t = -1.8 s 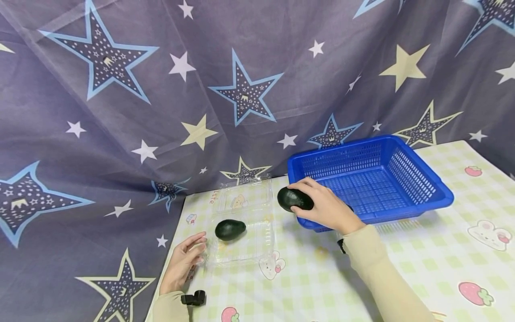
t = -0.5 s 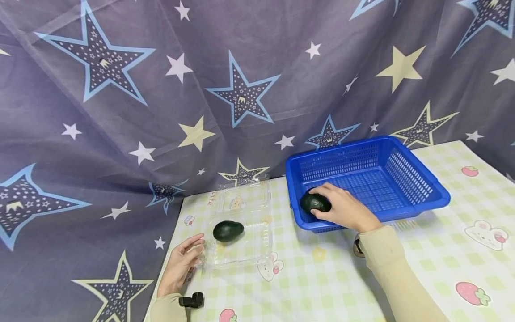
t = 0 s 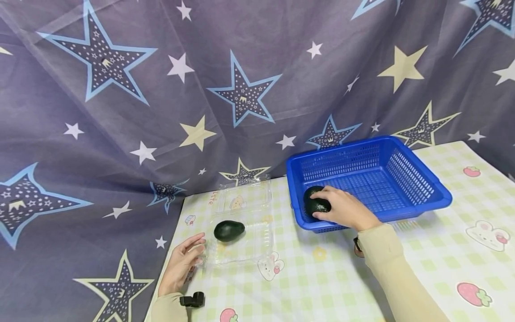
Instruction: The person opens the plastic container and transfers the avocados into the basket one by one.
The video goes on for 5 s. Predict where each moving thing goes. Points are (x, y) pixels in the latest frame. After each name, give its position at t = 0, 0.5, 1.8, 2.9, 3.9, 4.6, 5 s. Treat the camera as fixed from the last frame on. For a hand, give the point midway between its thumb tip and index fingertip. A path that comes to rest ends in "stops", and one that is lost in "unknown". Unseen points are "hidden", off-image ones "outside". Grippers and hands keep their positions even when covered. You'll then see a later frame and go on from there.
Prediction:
right hand: (304, 206) (309, 204) (264, 206) (220, 223) (220, 233) stops

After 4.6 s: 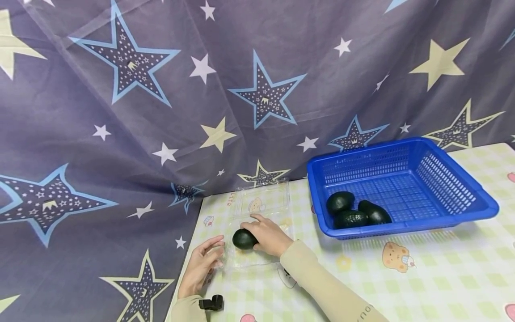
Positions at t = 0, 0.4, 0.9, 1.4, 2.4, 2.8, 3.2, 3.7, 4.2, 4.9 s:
dark green avocado: (246, 239) (246, 240) (250, 230) (258, 220) (284, 206) (296, 201) (309, 196) (328, 192) (342, 191) (353, 193)
right hand: (240, 237) (240, 238) (245, 230) (251, 219) (278, 206) (288, 200) (301, 195) (319, 191) (333, 189) (345, 190)

